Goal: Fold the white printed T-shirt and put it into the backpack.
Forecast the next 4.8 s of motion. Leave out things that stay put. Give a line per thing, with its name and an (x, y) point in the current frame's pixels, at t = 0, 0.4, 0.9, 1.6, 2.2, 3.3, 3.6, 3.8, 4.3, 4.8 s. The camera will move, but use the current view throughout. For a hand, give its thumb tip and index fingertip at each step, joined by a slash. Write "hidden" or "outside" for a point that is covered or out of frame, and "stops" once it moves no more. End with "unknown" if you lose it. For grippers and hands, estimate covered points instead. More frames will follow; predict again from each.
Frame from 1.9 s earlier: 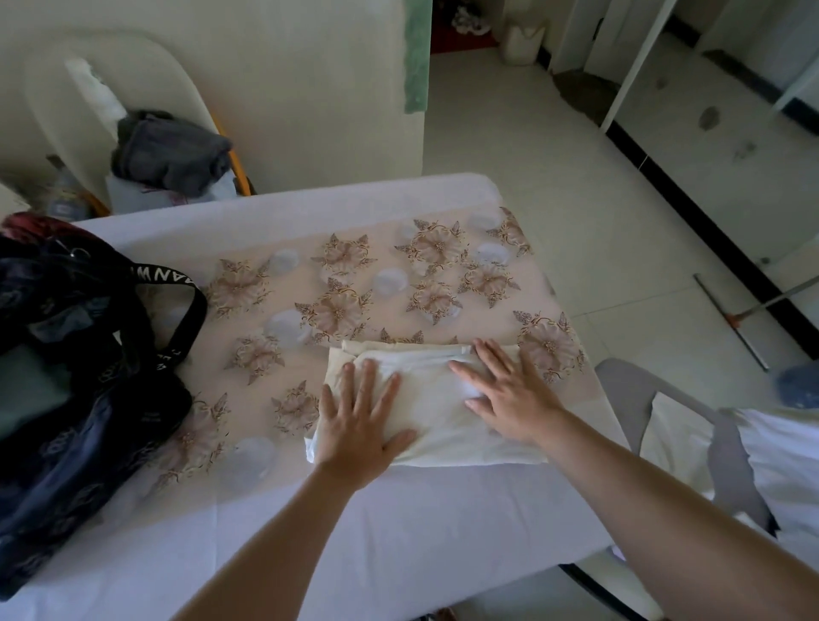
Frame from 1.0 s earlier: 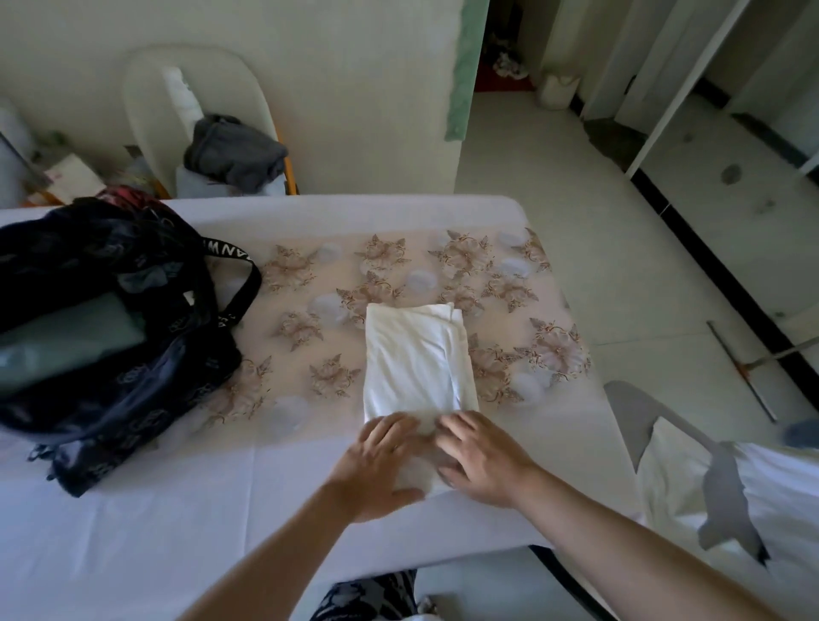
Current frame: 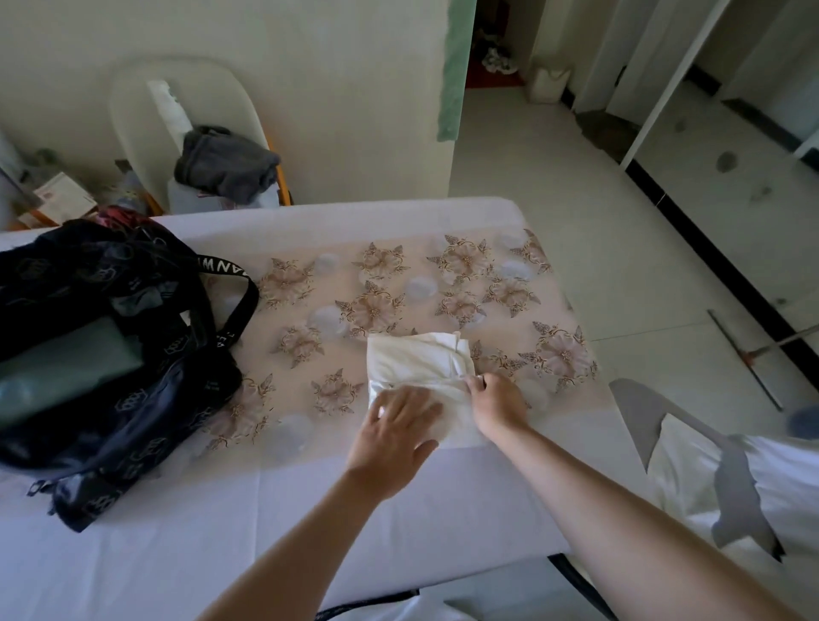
folded white T-shirt: (422, 384) (420, 376) (421, 384) (425, 392) (403, 382) (396, 381) (403, 413) (414, 419) (415, 433) (362, 421)
left hand: (432, 439)/(434, 409) (419, 415)/(408, 373) (403, 439)/(412, 391) (419, 386)/(414, 358) (399, 403)/(383, 353) (362, 393)/(377, 380) (355, 425)/(380, 431) (399, 392)/(407, 374) (415, 484)/(398, 407) (342, 435)/(351, 394)
right hand: (474, 372)/(476, 390) (438, 411)/(433, 386) (457, 437)/(445, 384) (433, 374)/(429, 357) (416, 392)/(417, 343) (417, 396)/(416, 369) (417, 441)/(412, 408) (437, 431)/(418, 420) (433, 445)/(423, 380) (388, 424)/(377, 397)

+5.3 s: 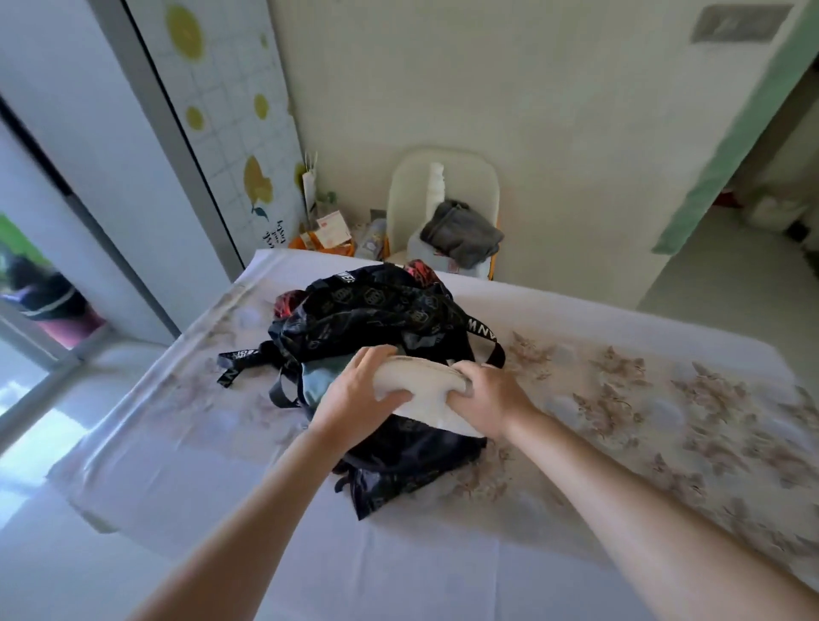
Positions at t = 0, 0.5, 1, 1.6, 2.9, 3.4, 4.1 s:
folded white T-shirt: (424, 391) (404, 384) (441, 356) (440, 373) (436, 359) (446, 364) (436, 361)
left hand: (408, 392)/(396, 347) (383, 390)/(391, 358) (375, 398)/(391, 362) (445, 371)/(452, 348) (337, 418)/(363, 362) (341, 398)/(350, 351) (370, 378)/(362, 347)
right hand: (449, 394)/(445, 383) (409, 378)/(408, 345) (432, 376)/(437, 330) (460, 384)/(459, 363) (430, 401)/(417, 348) (393, 377)/(383, 347) (408, 365)/(425, 346)

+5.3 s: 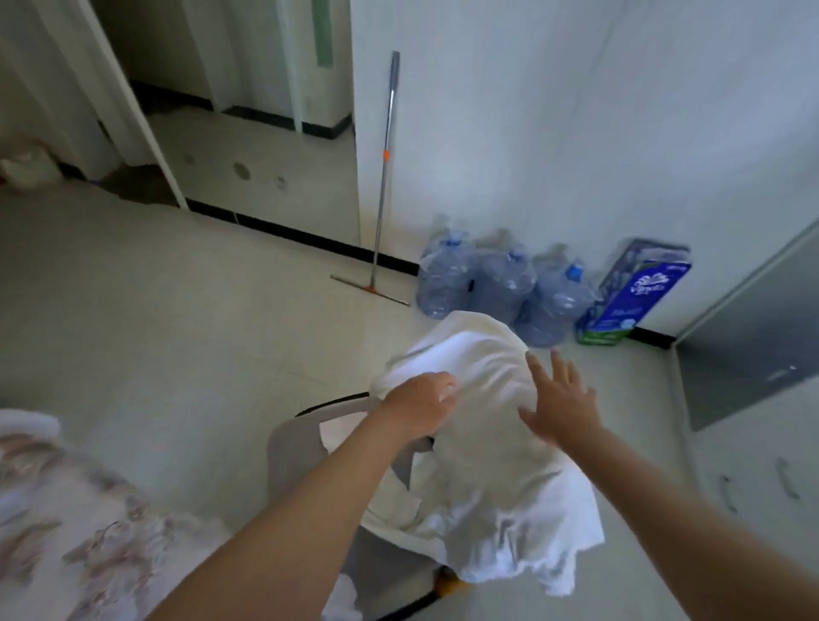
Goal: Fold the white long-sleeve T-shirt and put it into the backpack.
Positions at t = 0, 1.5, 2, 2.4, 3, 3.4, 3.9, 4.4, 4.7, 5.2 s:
white long-sleeve T-shirt: (403, 487) (476, 423) (442, 438) (399, 423) outside outside outside outside outside outside
left hand: (453, 396)/(455, 389) (473, 340)/(471, 338) (460, 361)/(468, 341) (352, 366)/(388, 350) outside outside outside outside outside outside
right hand: (519, 407)/(532, 356) (502, 339)/(505, 325) (472, 359)/(459, 350) (444, 348)/(433, 339) outside outside outside outside outside outside

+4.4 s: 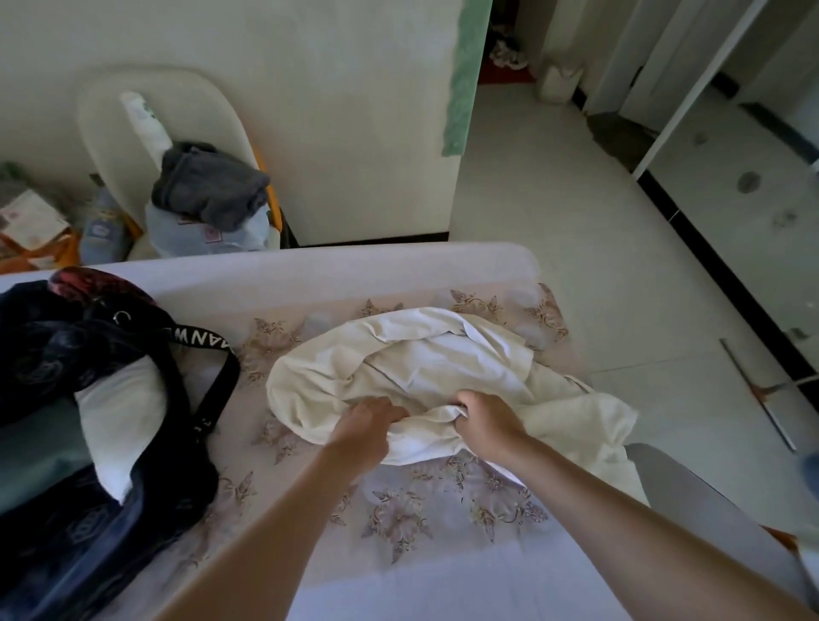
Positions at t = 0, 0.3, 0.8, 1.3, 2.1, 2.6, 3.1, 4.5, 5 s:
white long-sleeve T-shirt: (435, 384) (398, 436) (372, 472) (413, 469) (380, 463) (232, 420) hidden (368, 409) (382, 419)
left hand: (375, 427)/(406, 414) (290, 439)/(308, 434) (331, 533)/(343, 468) (307, 455)/(305, 428) (260, 377)/(255, 359) (65, 166)/(118, 139) unknown
right hand: (459, 416)/(448, 411) (357, 499)/(342, 500) (386, 477)/(388, 428) (373, 400)/(353, 393) (326, 331)/(327, 327) (367, 135)/(363, 131) unknown

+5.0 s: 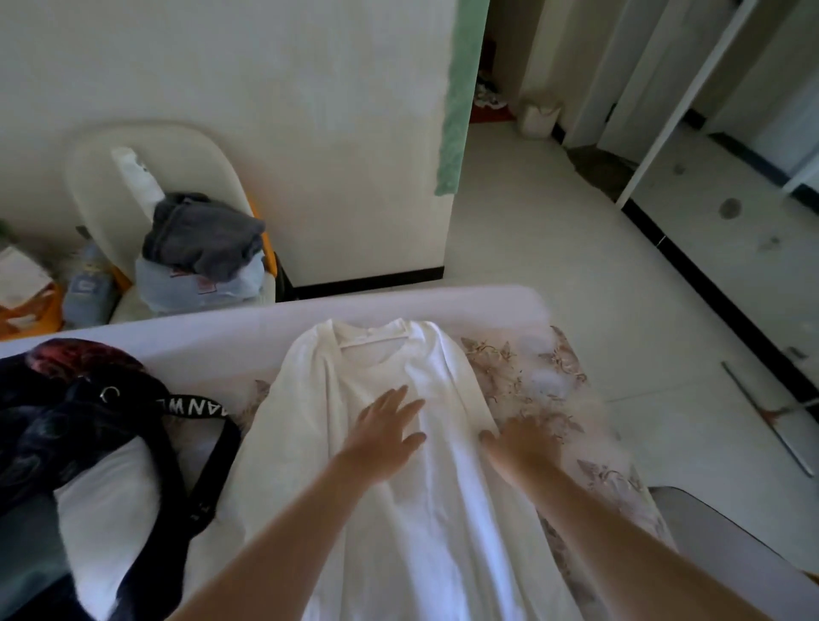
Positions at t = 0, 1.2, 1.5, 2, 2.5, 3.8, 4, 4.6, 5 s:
white long-sleeve T-shirt: (403, 493) (423, 469) (409, 458) (397, 459) (397, 470) (365, 529) (365, 505) (386, 476) (340, 558)
left hand: (423, 430)/(421, 392) (355, 378)/(379, 356) (346, 357)/(354, 347) (292, 385)/(291, 378) (222, 402)/(211, 411) (257, 522)/(272, 494) (281, 541)/(320, 500) (277, 548)/(316, 493) outside
right hand: (485, 427)/(502, 432) (462, 394)/(454, 381) (416, 350)/(410, 348) (401, 377)/(394, 344) (348, 452)/(353, 402) (444, 519)/(456, 488) (432, 537)/(411, 504) (428, 570)/(425, 496) (373, 608)/(371, 609)

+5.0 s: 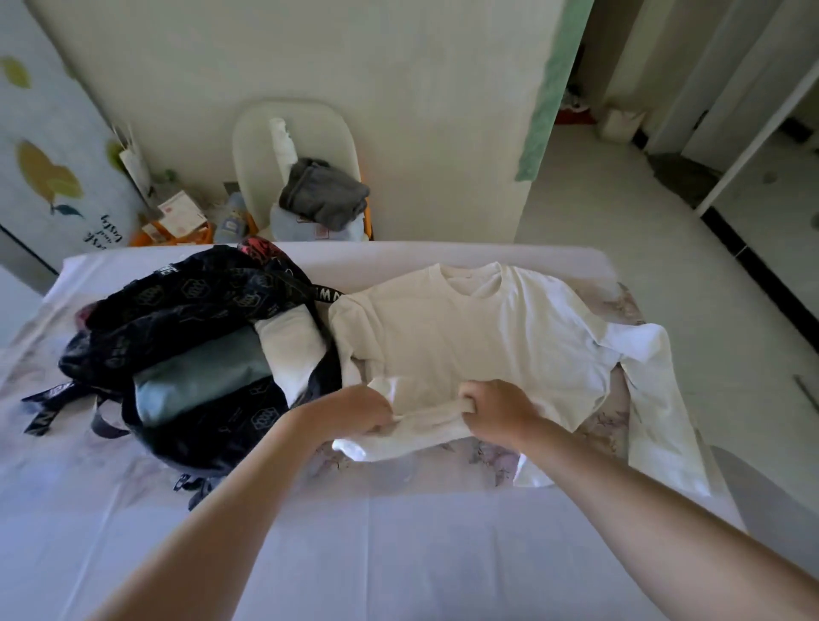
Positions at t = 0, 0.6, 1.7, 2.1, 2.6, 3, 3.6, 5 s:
white long-sleeve T-shirt: (461, 365) (476, 420) (519, 443) (527, 414) (510, 352) (502, 357) (532, 420) (508, 410)
left hand: (385, 421)/(389, 429) (475, 538)/(483, 505) (497, 564)/(519, 540) (500, 487)/(501, 491) (490, 316)/(505, 297) (493, 413)/(502, 386) (553, 449)/(544, 439) (533, 419)/(513, 393)
right hand: (473, 414)/(472, 412) (596, 496)/(608, 478) (643, 587)/(643, 580) (627, 468)/(628, 473) (582, 332)/(585, 312) (573, 423)/(546, 399) (590, 436)/(587, 442) (524, 353)/(522, 351)

